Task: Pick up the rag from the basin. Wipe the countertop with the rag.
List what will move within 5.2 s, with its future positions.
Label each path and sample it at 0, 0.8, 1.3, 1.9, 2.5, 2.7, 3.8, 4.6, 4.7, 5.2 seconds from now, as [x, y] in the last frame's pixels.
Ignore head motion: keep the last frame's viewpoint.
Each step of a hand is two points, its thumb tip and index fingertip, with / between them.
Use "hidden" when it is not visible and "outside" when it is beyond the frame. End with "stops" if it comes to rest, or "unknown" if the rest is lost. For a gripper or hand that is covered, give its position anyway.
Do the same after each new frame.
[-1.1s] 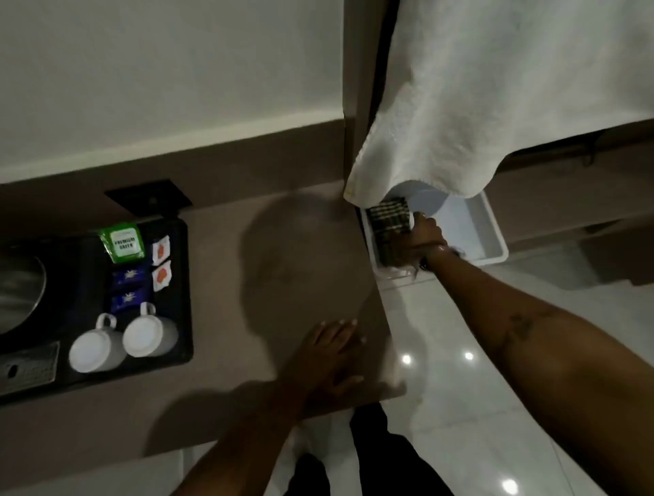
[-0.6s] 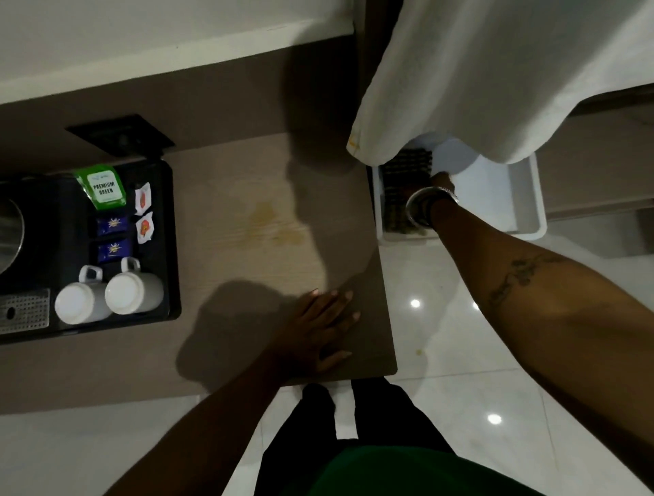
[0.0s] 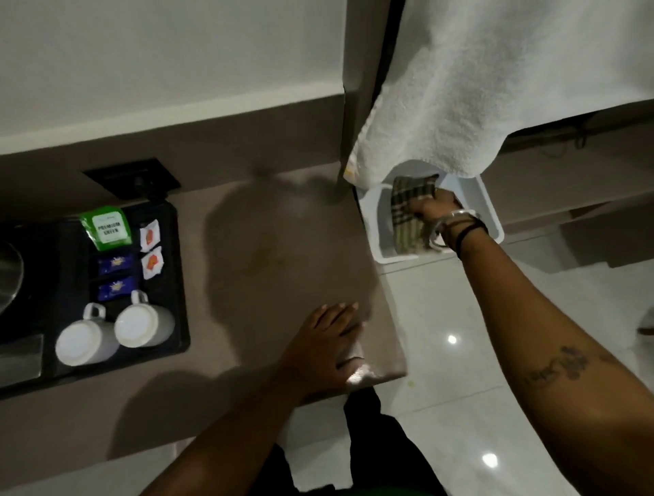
checkered rag: [413, 214] [317, 306] [325, 250] [321, 270] [313, 294] [303, 241] [355, 343] [317, 303] [239, 323] [263, 298]
left hand: [359, 364]/[361, 326] [213, 416]/[231, 371] [216, 416]/[234, 370] [214, 416]/[234, 367] [215, 417]/[235, 371] [214, 417]/[234, 371] [176, 433]/[204, 400] [179, 428]/[204, 397] stops
right hand: [408, 211]/[415, 203] [271, 320]/[299, 277] [282, 245]/[318, 219] [284, 281]/[304, 249] [281, 300]/[294, 272] [267, 239]/[284, 218] [318, 335]/[341, 306] [265, 293]/[294, 271] [202, 331]/[222, 301] [224, 295]/[240, 275]

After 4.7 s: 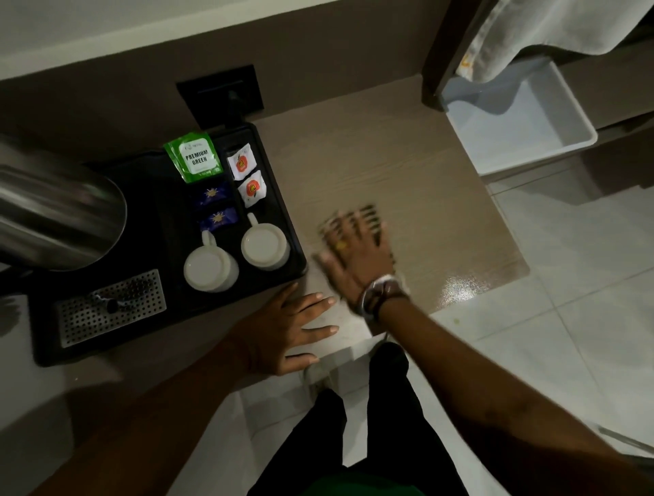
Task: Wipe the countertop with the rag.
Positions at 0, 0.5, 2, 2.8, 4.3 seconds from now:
checkered rag: [358, 241] [379, 214] [450, 198] [355, 167] [329, 140]
right hand: [326, 250]/[331, 225] [342, 211]/[343, 198] [424, 183]/[434, 168] [329, 173]/[328, 153] [302, 163]/[295, 141]

